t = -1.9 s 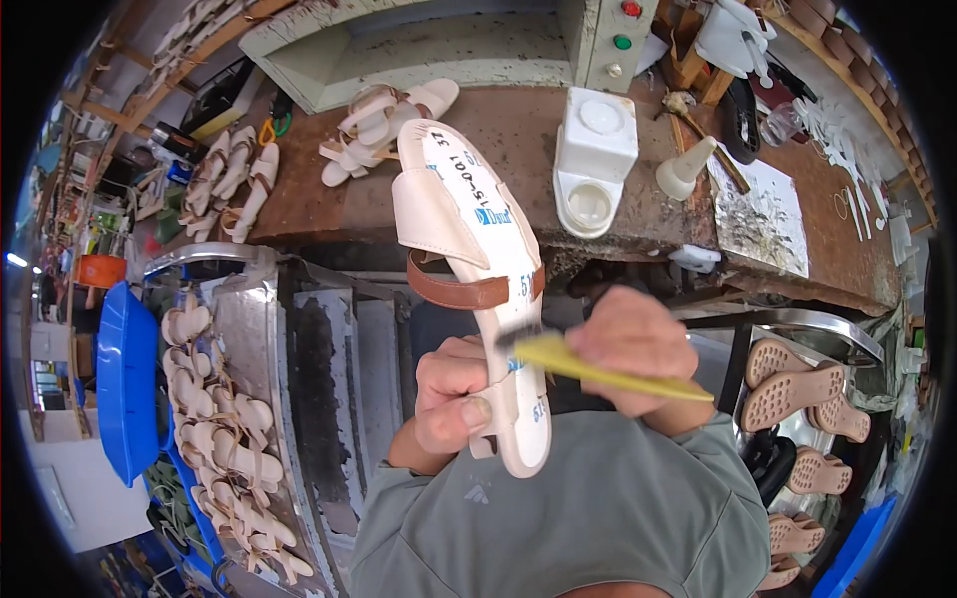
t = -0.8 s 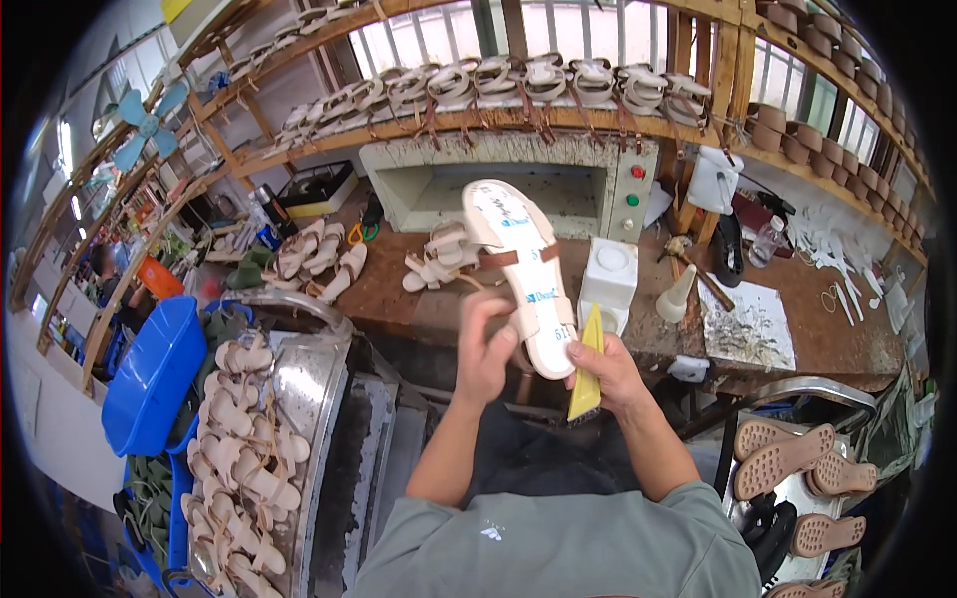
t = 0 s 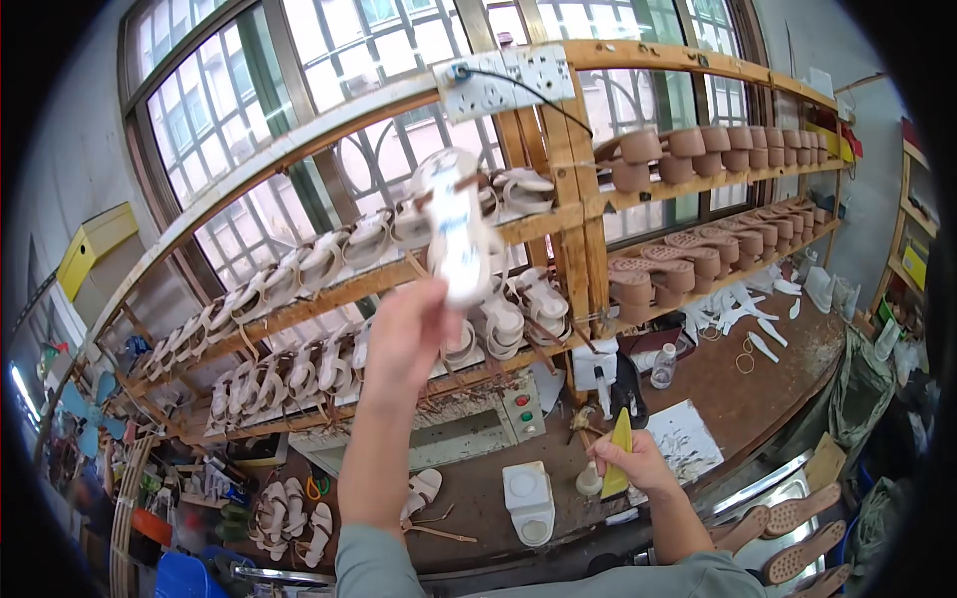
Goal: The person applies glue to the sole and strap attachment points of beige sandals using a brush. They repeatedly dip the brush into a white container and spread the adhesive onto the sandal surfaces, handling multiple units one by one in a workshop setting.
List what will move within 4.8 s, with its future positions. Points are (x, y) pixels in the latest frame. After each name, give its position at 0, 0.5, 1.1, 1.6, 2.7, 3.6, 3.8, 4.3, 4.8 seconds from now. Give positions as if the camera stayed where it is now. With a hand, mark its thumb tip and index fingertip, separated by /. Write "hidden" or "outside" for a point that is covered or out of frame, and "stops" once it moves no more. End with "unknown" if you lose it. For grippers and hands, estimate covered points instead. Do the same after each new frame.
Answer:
yellow glue brush: (618, 454) (675, 441) (595, 446) (562, 484) (556, 562) (483, 576) (496, 571) (533, 532) (546, 533)
beige sandal with blue-printed sole: (455, 227) (509, 175) hidden hidden hidden hidden hidden hidden hidden
beige sandal with brown strap: (386, 502) (386, 502) (386, 502) (386, 502) (388, 505) outside outside outside (495, 583)
left hand: (436, 283)/(453, 297) (508, 170)/(512, 173) (560, 501)/(565, 496) (378, 534)/(375, 524) (378, 507)/(371, 508) (472, 593)/(491, 590) outside (490, 593)/(513, 588) (472, 572)/(490, 564)
right hand: (600, 447)/(594, 457) (661, 428)/(652, 440) (608, 417)/(591, 433) (570, 481)/(558, 479) (564, 559)/(556, 567) (478, 583)/(471, 567) (490, 574)/(484, 560) (528, 536)/(524, 530) (539, 537)/(538, 533)

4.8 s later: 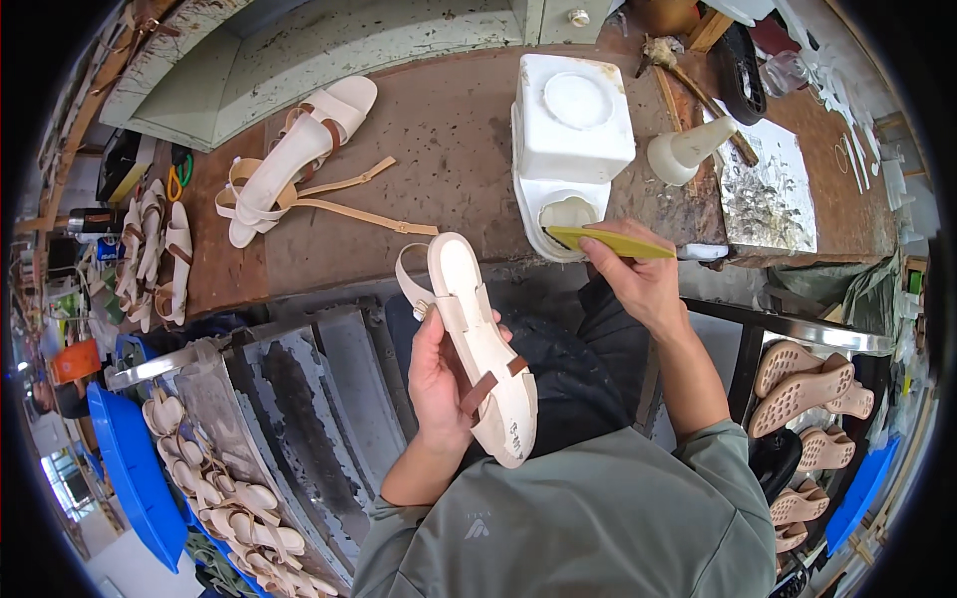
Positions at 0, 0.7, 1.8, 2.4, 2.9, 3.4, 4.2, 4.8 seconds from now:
yellow glue brush: (609, 241) (602, 336) (639, 503) (645, 526) (655, 534) (671, 507) (682, 391) (626, 377)
beige sandal with brown strap: (478, 347) (517, 366) (539, 428) (553, 426) (563, 431) (554, 438) (410, 394) (410, 362)
left hand: (428, 315)/(472, 295) (447, 340)/(525, 327) (467, 473)/(558, 423) (487, 475)/(541, 385) (497, 476)/(564, 419) (480, 497)/(553, 435) (313, 450)/(350, 384) (496, 488)/(503, 454)
right hand: (592, 245)/(589, 233) (591, 345)/(586, 316) (615, 508)/(628, 499) (622, 531)/(640, 523) (633, 540)/(651, 527) (654, 520)/(659, 506) (703, 365)/(680, 367) (596, 377)/(596, 383)

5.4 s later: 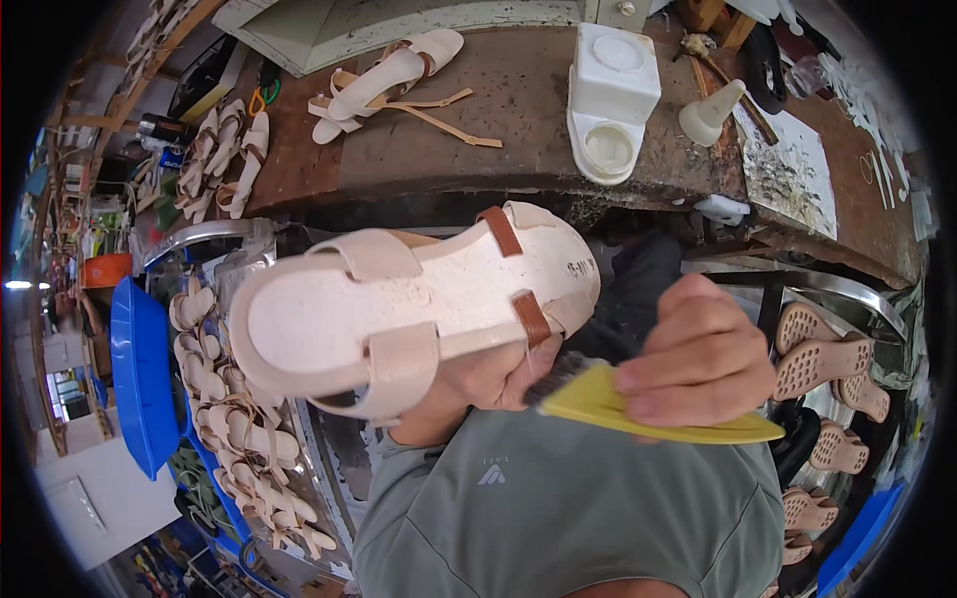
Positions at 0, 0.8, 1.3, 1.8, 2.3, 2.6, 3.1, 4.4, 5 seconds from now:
yellow glue brush: (650, 410) (701, 157) (638, 165) (652, 183) (664, 268) (678, 313) (700, 387) (672, 316) (753, 324)
beige sandal with brown strap: (426, 303) (439, 165) (456, 160) (508, 180) (524, 220) (535, 236) (548, 241) (483, 235) (442, 222)
left hand: (537, 337)/(548, 302) (472, 183)/(475, 154) (463, 176)/(470, 156) (497, 239)/(538, 229) (518, 294)/(564, 256) (523, 315)/(572, 242) (534, 315)/(585, 262) (485, 319)/(517, 231) (447, 280)/(454, 192)
right hand: (637, 402)/(640, 378) (697, 153)/(690, 152) (622, 164)/(622, 160) (649, 180)/(642, 174) (642, 287)/(652, 255) (657, 334)/(664, 302) (676, 399)/(687, 373) (659, 335)/(654, 314) (768, 332)/(756, 299)

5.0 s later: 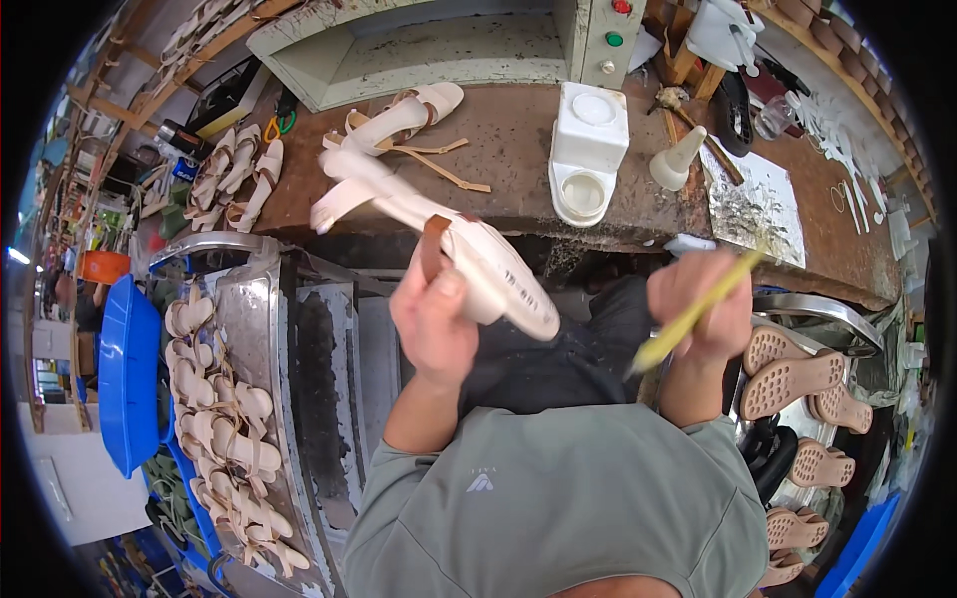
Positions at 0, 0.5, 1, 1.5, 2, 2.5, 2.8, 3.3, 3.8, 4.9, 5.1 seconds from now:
yellow glue brush: (694, 312) (584, 235) (614, 250) (579, 340) (592, 354) (623, 373) (645, 372) (635, 427) (651, 454) (636, 266) (614, 286)
beige sandal with brown strap: (441, 239) (460, 316) (470, 265) (490, 291) (495, 293) (510, 286) (511, 290) (515, 296) (523, 326) (456, 285) (449, 253)
left hand: (442, 284)/(451, 218) (385, 309)/(440, 301) (458, 327)/(433, 289) (516, 337)/(524, 302) (519, 347)/(523, 299) (494, 335)/(477, 294) (481, 329)/(455, 293) (523, 340)/(521, 301) (562, 366)/(564, 332) (403, 335)/(380, 298) (386, 286)/(358, 239)
right hand: (707, 317)/(694, 292) (570, 191)/(551, 212) (599, 210)/(591, 228) (571, 366)/(563, 333) (591, 374)/(588, 358) (619, 379)/(607, 358) (647, 371)/(643, 364) (625, 428)/(625, 426) (635, 453)/(635, 445) (618, 266)/(592, 270) (590, 277)/(573, 283)

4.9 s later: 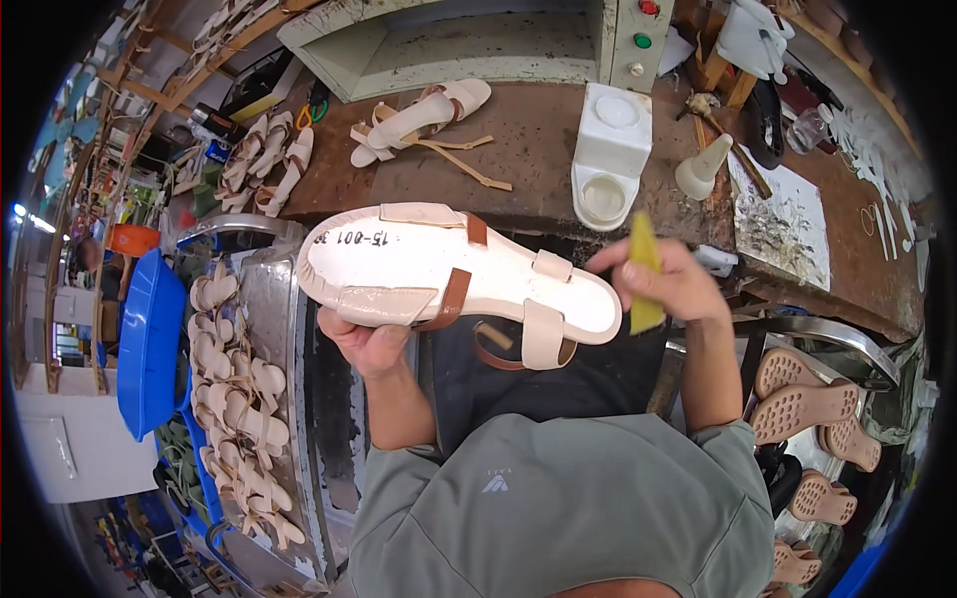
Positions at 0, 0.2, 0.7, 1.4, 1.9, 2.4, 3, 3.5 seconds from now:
yellow glue brush: (644, 274) (619, 293) (578, 278) (632, 212) (641, 210) (606, 251) (626, 314) (621, 357)
beige sandal with brown strap: (456, 280) (452, 248) (454, 195) (493, 226) (505, 217) (519, 230) (516, 240) (503, 240)
left hand: (400, 324)/(383, 286) (390, 275)/(367, 229) (494, 262)/(489, 208) (489, 250)/(506, 258) (506, 262)/(523, 280) (527, 316)/(542, 322) (524, 344)/(537, 342) (512, 335)/(519, 339)
right hand: (624, 272)/(601, 274) (594, 281)/(578, 286) (557, 252)/(551, 270) (619, 211)/(620, 206) (634, 207)/(630, 207) (590, 267)/(599, 240) (610, 326)/(618, 301) (602, 374)/(611, 346)

